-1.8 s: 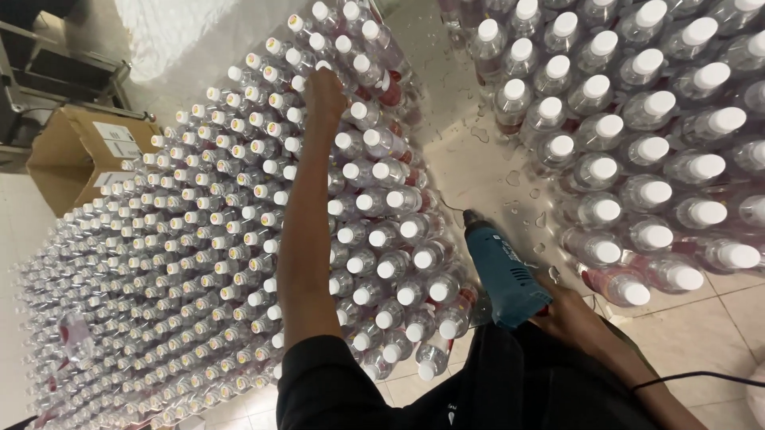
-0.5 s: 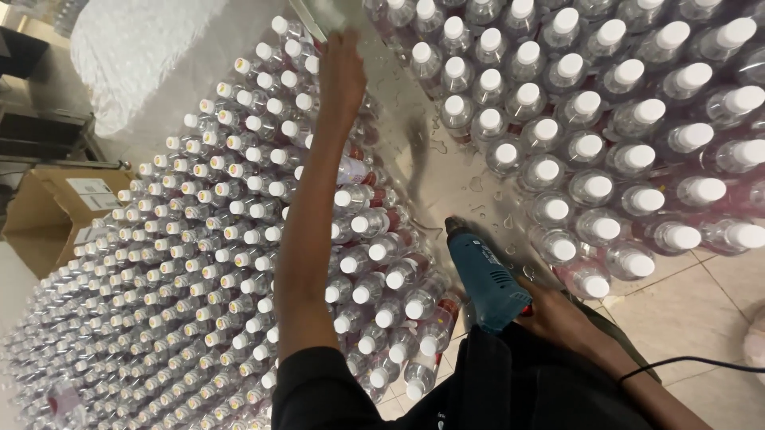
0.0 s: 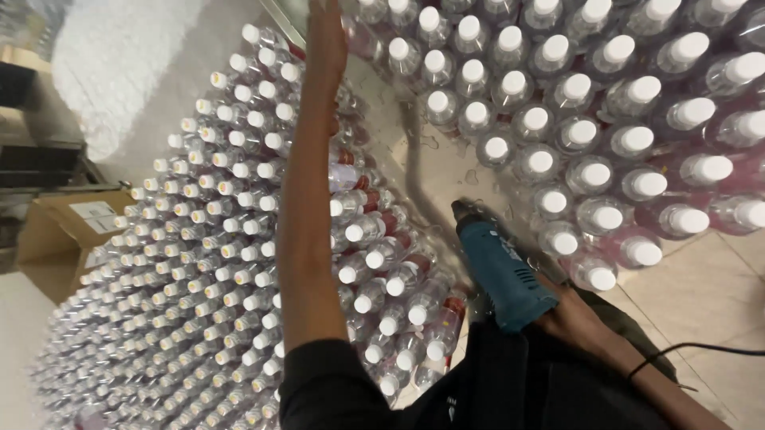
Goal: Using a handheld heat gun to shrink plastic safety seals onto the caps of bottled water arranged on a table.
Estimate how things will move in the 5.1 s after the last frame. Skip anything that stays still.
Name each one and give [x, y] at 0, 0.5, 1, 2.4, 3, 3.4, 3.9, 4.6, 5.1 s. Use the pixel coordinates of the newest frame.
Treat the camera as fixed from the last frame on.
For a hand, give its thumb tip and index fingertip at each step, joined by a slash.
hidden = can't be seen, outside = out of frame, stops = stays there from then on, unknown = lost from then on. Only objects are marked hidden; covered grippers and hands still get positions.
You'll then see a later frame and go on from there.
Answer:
white-capped water bottle: [361, 42] [390, 137] [384, 140] [374, 150] [321, 103] hidden hidden hidden hidden
white-capped water bottle: [404, 63] [404, 63] [404, 63] [404, 63] [404, 63] [404, 63] [405, 126] [395, 154] [392, 159]
left hand: [335, 18]/[333, 18] [389, 124]/[380, 110] [376, 120]/[371, 113] [356, 143]/[364, 135] [309, 88]/[302, 87] [356, 82]/[373, 44] [385, 107]/[394, 104] [395, 139]/[381, 134] [389, 149]/[382, 138]
right hand: [525, 312]/[519, 271] [507, 311]/[502, 271] [539, 318]/[532, 280] [495, 294]/[491, 258] [504, 297]/[506, 265] [505, 303]/[503, 270] [507, 308]/[504, 269] [504, 306]/[500, 263] [502, 307]/[498, 261]

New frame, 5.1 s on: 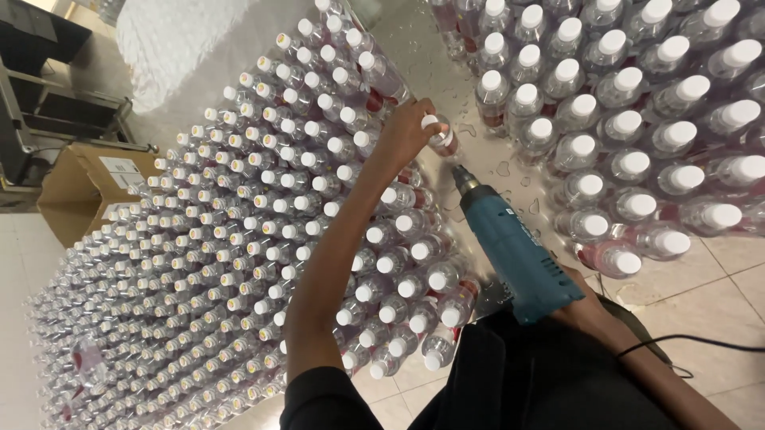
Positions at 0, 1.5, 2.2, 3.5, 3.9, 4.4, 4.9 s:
white-capped water bottle: [493, 98] [493, 98] [444, 134] [431, 144] [426, 142] [401, 119] [401, 123]
left hand: [440, 125]/[434, 115] [425, 95]/[442, 67] [441, 121]/[439, 109] [428, 146]/[433, 129] [416, 145]/[424, 126] [387, 113]/[390, 100] [400, 96]/[401, 95]
right hand: [523, 296]/[525, 251] [534, 300]/[538, 255] [531, 295]/[534, 267] [525, 294]/[525, 280] [527, 290]/[526, 274] [529, 298]/[517, 279] [536, 305]/[535, 294]

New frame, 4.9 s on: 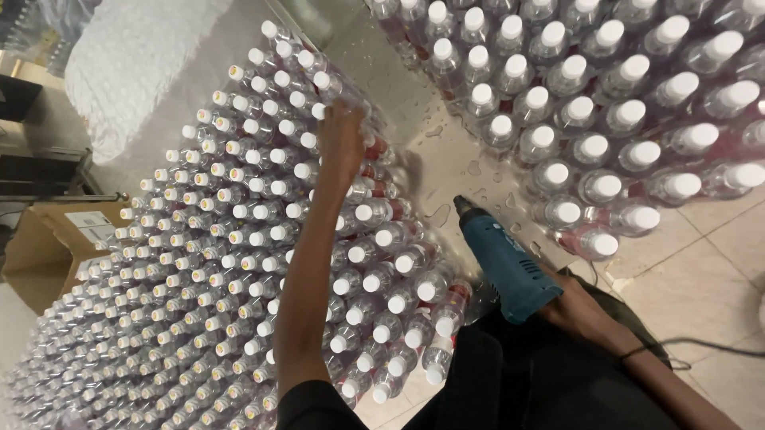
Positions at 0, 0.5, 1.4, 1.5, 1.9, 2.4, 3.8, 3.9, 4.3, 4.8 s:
white-capped water bottle: [447, 66] [448, 91] [442, 177] [445, 179] [438, 178] [388, 162] hidden hidden hidden hidden
white-capped water bottle: [482, 106] [482, 106] [482, 106] [482, 106] [482, 106] [482, 106] [458, 212] [458, 209] [457, 220] [450, 217]
left hand: [360, 113]/[362, 111] [433, 85]/[447, 64] [445, 171]/[432, 160] [444, 168]/[434, 156] [434, 176]/[430, 162] [384, 177]/[388, 154] [450, 201]/[450, 185] [452, 197]/[441, 192] [445, 211]/[445, 195] [450, 201]/[445, 198]
right hand: [529, 296]/[526, 285] [550, 306]/[543, 259] [561, 309]/[561, 290] [559, 308]/[556, 284] [567, 309]/[553, 271] [545, 309]/[538, 264] [603, 343]/[608, 327] [616, 350]/[614, 325] [607, 332]/[611, 321] [598, 327]/[611, 322]

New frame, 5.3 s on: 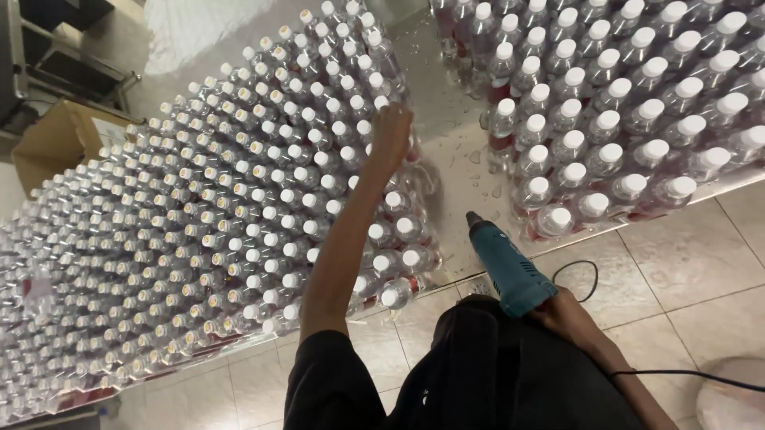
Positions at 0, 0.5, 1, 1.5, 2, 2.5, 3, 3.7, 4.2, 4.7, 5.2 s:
white-capped water bottle: [502, 127] [498, 130] [456, 179] [448, 182] [448, 187] [443, 189] [410, 164] hidden hidden hidden hidden
white-capped water bottle: [534, 195] [534, 195] [534, 195] [534, 195] [534, 195] [534, 195] [534, 195] [517, 194] [446, 192] [446, 196] [436, 200]
left hand: [404, 130]/[409, 121] [493, 125]/[509, 113] [460, 167]/[457, 154] [455, 166]/[446, 162] [451, 172]/[442, 167] [444, 178]/[436, 170] [420, 165]/[412, 155] [507, 191]/[514, 176] [445, 185]/[436, 169] [447, 179]/[432, 179] [439, 188]/[425, 177]
right hand: [530, 315]/[534, 300] [532, 318]/[532, 303] [541, 317]/[537, 293] [566, 308]/[559, 287] [568, 316]/[556, 291] [568, 311]/[559, 292] [575, 320]/[574, 312] [581, 336]/[563, 313] [569, 319]/[557, 303] [568, 307]/[564, 306] [564, 309]/[560, 303]

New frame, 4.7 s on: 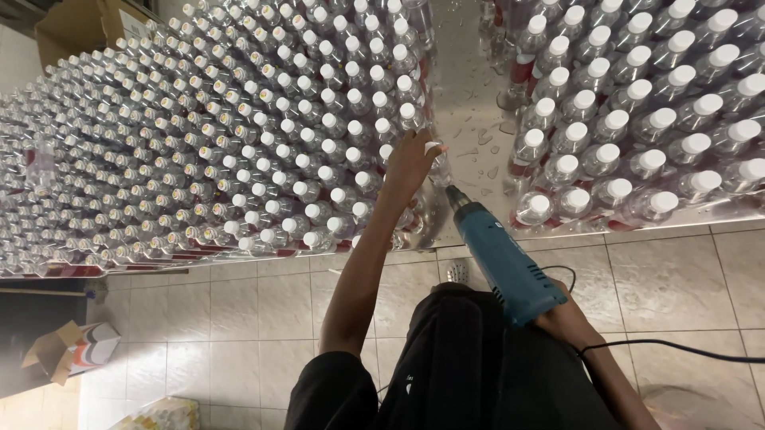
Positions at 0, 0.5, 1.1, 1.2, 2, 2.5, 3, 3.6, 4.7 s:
white-capped water bottle: [439, 164] [429, 166] [424, 145] [424, 150] hidden hidden hidden hidden hidden
white-capped water bottle: [527, 152] [527, 152] [527, 152] [527, 152] [536, 152] [462, 168] [453, 171] [449, 173] hidden
left hand: [444, 146]/[430, 144] [434, 154]/[424, 140] [420, 144]/[423, 129] [422, 143]/[419, 131] [533, 150]/[548, 139] [472, 153]/[456, 145] [456, 153]/[452, 146] [452, 153]/[441, 150] [519, 126]/[558, 100]
right hand: [524, 295]/[522, 293] [521, 296]/[519, 290] [519, 308]/[512, 286] [516, 304]/[512, 289] [514, 318]/[519, 303] [525, 315]/[526, 294] [526, 310]/[529, 296] [524, 316]/[522, 300] [523, 330]/[518, 301]

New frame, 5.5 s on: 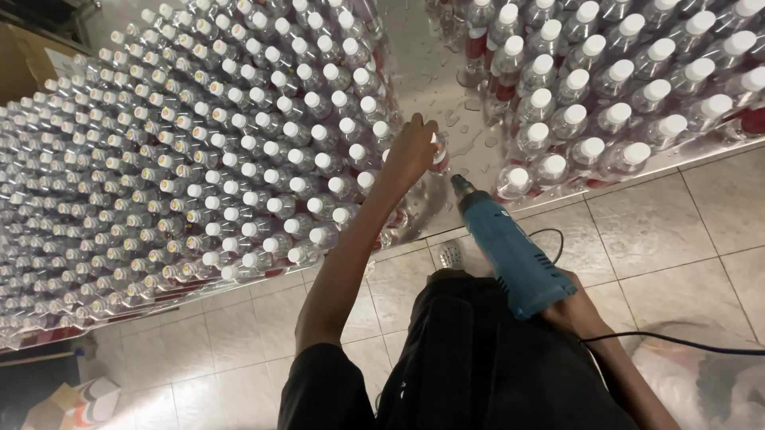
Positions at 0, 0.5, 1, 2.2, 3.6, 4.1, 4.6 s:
white-capped water bottle: [438, 154] [430, 161] [431, 173] hidden hidden hidden hidden
white-capped water bottle: [514, 185] [514, 185] [514, 185] [509, 182] [449, 191] [447, 204] [396, 232]
left hand: [434, 149]/[434, 132] [435, 147]/[422, 143] [425, 163]/[422, 153] [500, 183]/[512, 164] [458, 181]/[441, 170] [445, 200]/[440, 180] [405, 234]/[389, 224]
right hand: [527, 301]/[527, 290] [526, 302]/[520, 282] [529, 305]/[522, 290] [563, 347]/[555, 331] [544, 347]/[540, 338] [573, 329]/[568, 318] [594, 315]/[590, 311]

